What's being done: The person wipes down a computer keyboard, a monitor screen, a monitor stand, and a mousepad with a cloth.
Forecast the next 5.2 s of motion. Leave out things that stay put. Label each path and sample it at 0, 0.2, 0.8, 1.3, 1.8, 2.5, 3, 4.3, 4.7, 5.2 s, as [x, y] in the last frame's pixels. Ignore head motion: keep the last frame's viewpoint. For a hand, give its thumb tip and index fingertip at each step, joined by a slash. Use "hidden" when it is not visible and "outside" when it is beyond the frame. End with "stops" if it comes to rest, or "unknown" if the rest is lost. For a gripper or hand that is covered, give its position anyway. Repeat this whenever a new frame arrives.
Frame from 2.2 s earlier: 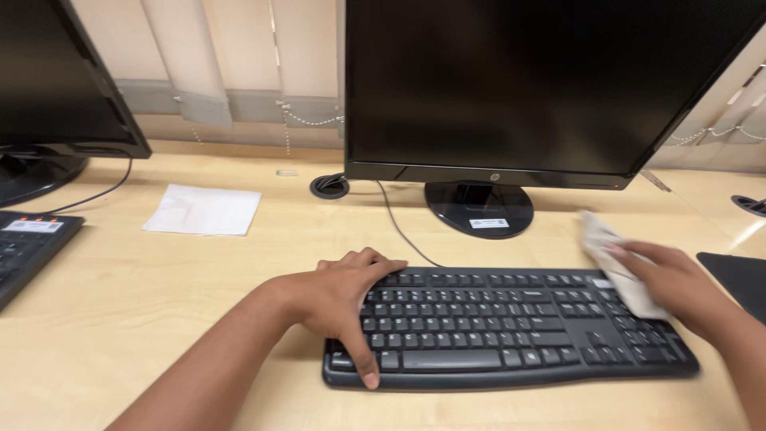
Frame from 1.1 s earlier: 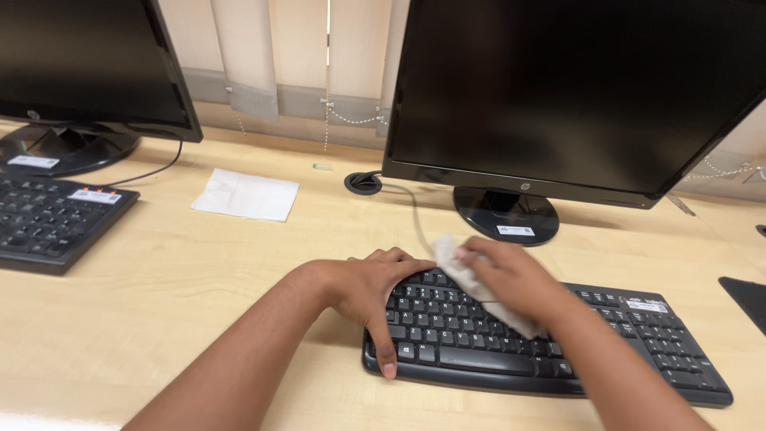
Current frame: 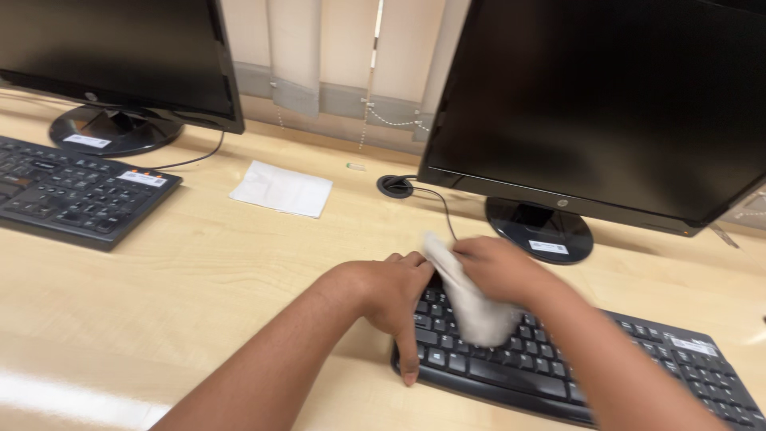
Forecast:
black wired keyboard: [569, 359] [577, 362] [574, 358] [568, 347] [580, 357] [615, 364] [594, 350] [528, 319] [531, 313] [523, 318]
off-white cleaning cloth: [472, 299] [509, 305] [432, 280] [431, 352] [426, 313] [568, 424] [445, 353] [592, 291] [467, 269] [523, 300]
left hand: [403, 382]/[420, 271] [421, 370]/[438, 234] [436, 269]/[444, 244] [452, 387]/[418, 333] [432, 306]/[411, 270] [595, 423]/[560, 354] [496, 248]/[461, 253] [574, 302]/[629, 284] [488, 264]/[479, 235] [523, 295]/[519, 276]
right hand: [456, 259]/[450, 254] [486, 266]/[488, 259] [672, 383]/[714, 330] outside/[739, 347] outside/[761, 369] outside/[576, 401] [468, 405]/[496, 349] [717, 304]/[684, 314] [724, 296]/[686, 309] [724, 299]/[687, 313]

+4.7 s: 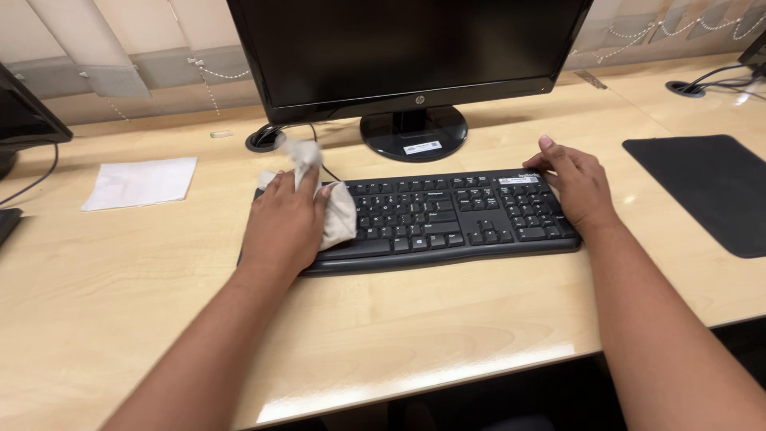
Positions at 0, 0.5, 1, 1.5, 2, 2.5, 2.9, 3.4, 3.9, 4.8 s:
black wired keyboard: [413, 219] [406, 226] [409, 226] [421, 228] [414, 223] [414, 226] [412, 224] [415, 228] [415, 231] [396, 234]
off-white cleaning cloth: [316, 201] [381, 211] [430, 205] [292, 221] [450, 216] [309, 197] [407, 200] [314, 236] [373, 198] [478, 225]
left hand: [331, 189]/[318, 165] [376, 206]/[374, 190] [426, 226]/[432, 207] [296, 224]/[283, 200] [448, 224]/[440, 200] [310, 205]/[302, 193] [402, 207]/[392, 191] [327, 259]/[310, 234] [380, 190]/[360, 180] [233, 157]/[230, 173]
right hand: [547, 141]/[531, 165] [547, 144]/[532, 167] [542, 148]/[531, 172] [540, 156]/[532, 174] [537, 157]/[530, 173] [537, 159]/[532, 175] [535, 157]/[528, 174] [536, 159]/[529, 176] [534, 159]/[528, 175] [513, 193]/[518, 170]

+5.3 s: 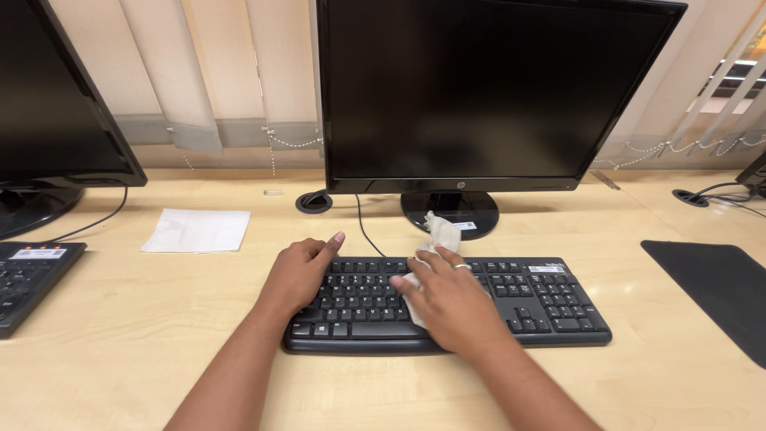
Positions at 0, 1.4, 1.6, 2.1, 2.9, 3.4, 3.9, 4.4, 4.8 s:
black wired keyboard: [445, 303] [445, 307] [446, 311] [462, 295] [452, 268] [460, 273] [448, 269] stops
off-white cleaning cloth: [434, 261] [605, 334] [590, 336] [621, 304] [601, 209] [642, 230] [465, 238] [478, 263] [547, 274]
left hand: [342, 236]/[331, 260] [334, 227]/[323, 263] [331, 231]/[321, 266] [291, 206]/[313, 245] [308, 218]/[298, 254] [304, 208]/[302, 241] [308, 225]/[304, 245] stops
right hand: [401, 281]/[415, 259] [585, 321]/[603, 300] [582, 282]/[612, 302] [675, 237]/[628, 258] [622, 158]/[613, 176] [653, 224]/[664, 217] [444, 247]/[459, 234] [505, 207]/[497, 213] [563, 219]/[558, 210]

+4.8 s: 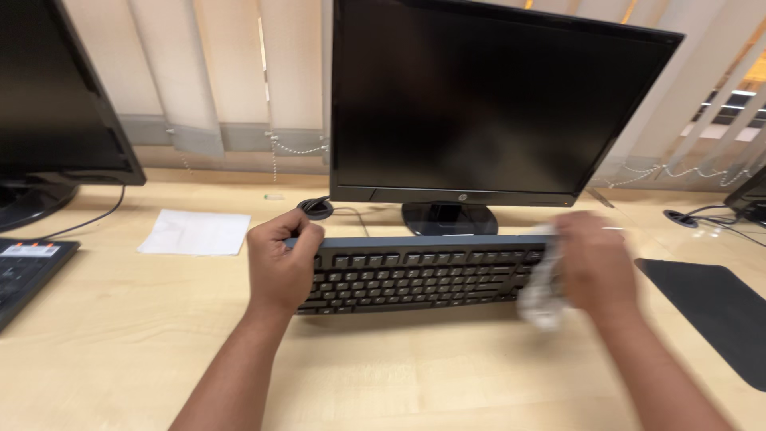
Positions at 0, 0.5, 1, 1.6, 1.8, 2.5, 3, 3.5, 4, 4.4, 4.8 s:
black wired keyboard: [445, 274] [452, 270] [454, 271] [468, 259] [469, 255] [500, 275] [459, 271] [459, 266] [458, 266] [451, 264] [451, 267]
off-white cleaning cloth: [546, 281] [455, 292] [594, 262] [392, 254] [395, 252] [450, 263] [502, 245] [375, 243] [355, 232] [271, 265] [409, 202]
left hand: [314, 228]/[311, 248] [317, 230]/[311, 250] [324, 233]/[317, 254] [343, 229]/[319, 207] [421, 286]/[383, 185] [418, 281]/[411, 246] [509, 278]/[521, 227] [355, 260]/[364, 222] [342, 231]/[334, 201] [278, 253]/[284, 260] [383, 220]/[379, 186]
right hand: [563, 228]/[559, 219] [459, 240]/[452, 227] [625, 225]/[623, 231] [377, 193]/[402, 212] [390, 194]/[395, 198] [535, 270]/[573, 249] [515, 261]/[548, 257] [500, 246]/[550, 257] [499, 244]/[547, 253] [500, 238]/[542, 246] [496, 239]/[547, 256]

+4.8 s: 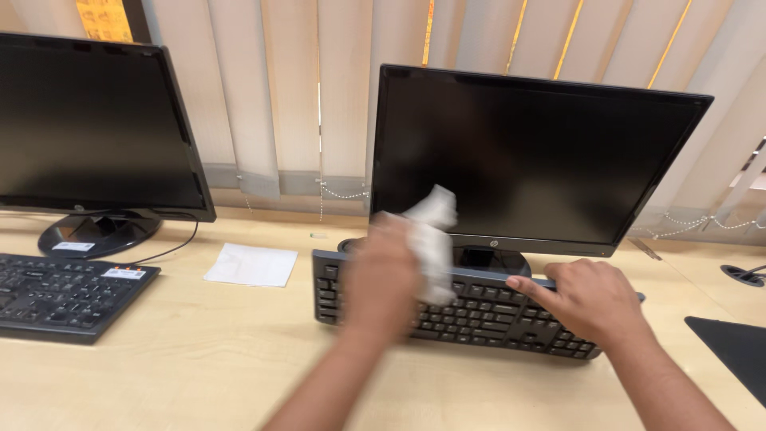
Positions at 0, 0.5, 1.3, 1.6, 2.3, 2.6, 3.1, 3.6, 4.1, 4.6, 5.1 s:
black wired keyboard: [469, 305] [454, 304] [439, 304] [440, 301] [447, 333] [444, 383] [458, 380] [451, 365] [457, 369] [459, 364] [462, 357]
off-white cleaning cloth: [429, 243] [531, 268] [545, 273] [580, 272] [588, 328] [575, 334] [606, 371] [471, 317] [603, 372] [460, 329] [573, 353]
left hand: [405, 258]/[403, 228] [529, 274]/[517, 214] [404, 247]/[382, 283] [405, 245]/[378, 283] [413, 352]/[390, 324] outside/[402, 368] outside/[341, 317] [342, 423]/[333, 316] [339, 424]/[329, 314] [343, 421]/[330, 314] [349, 415]/[328, 310]
right hand: [512, 282]/[564, 302] [533, 279]/[525, 246] [567, 308]/[545, 262] [554, 300]/[576, 267] [618, 331]/[599, 322] [599, 341]/[593, 325] [601, 411]/[590, 368] [472, 349]/[458, 323] [595, 412]/[587, 374] [457, 364]/[443, 336] [570, 392]/[556, 356]

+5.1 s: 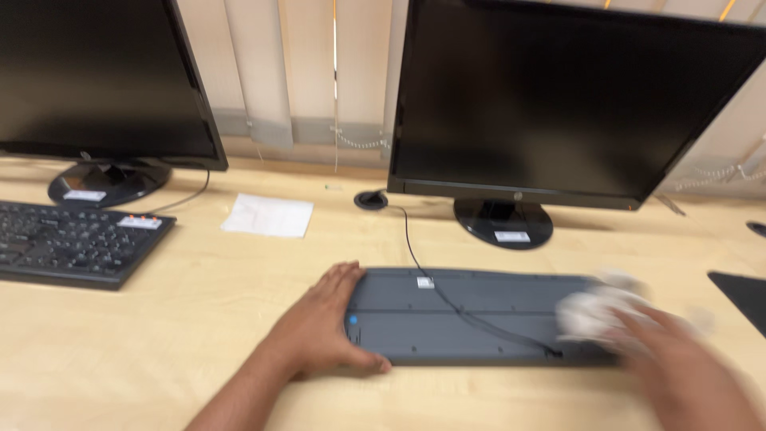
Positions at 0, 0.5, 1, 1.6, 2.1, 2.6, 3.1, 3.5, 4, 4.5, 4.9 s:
black wired keyboard: [491, 317] [483, 317] [487, 318] [485, 314] [494, 310] [483, 308] [485, 310] [498, 315] [500, 308] [506, 303] [517, 331]
off-white cleaning cloth: [601, 314] [470, 269] [489, 282] [453, 273] [401, 281] [471, 265] [438, 304] [384, 259] [484, 299] [457, 264] [482, 322]
left hand: [378, 371]/[352, 270] [374, 373]/[353, 277] [375, 373]/[350, 273] [379, 366]/[354, 264] [376, 354]/[353, 255] [374, 356]/[348, 250] [370, 355]/[339, 238] [370, 360]/[335, 238] [376, 295]/[346, 262] [387, 238]/[366, 258] [403, 249]/[374, 258]
right hand: [596, 351]/[583, 317] [455, 290]/[450, 267] [480, 308]/[470, 280] [443, 290]/[435, 269] [383, 312]/[376, 278] [437, 274]/[439, 258] [430, 350]/[414, 310] [357, 274]/[356, 255] [464, 317]/[462, 292] [433, 262]/[439, 248] [470, 353]/[471, 321]

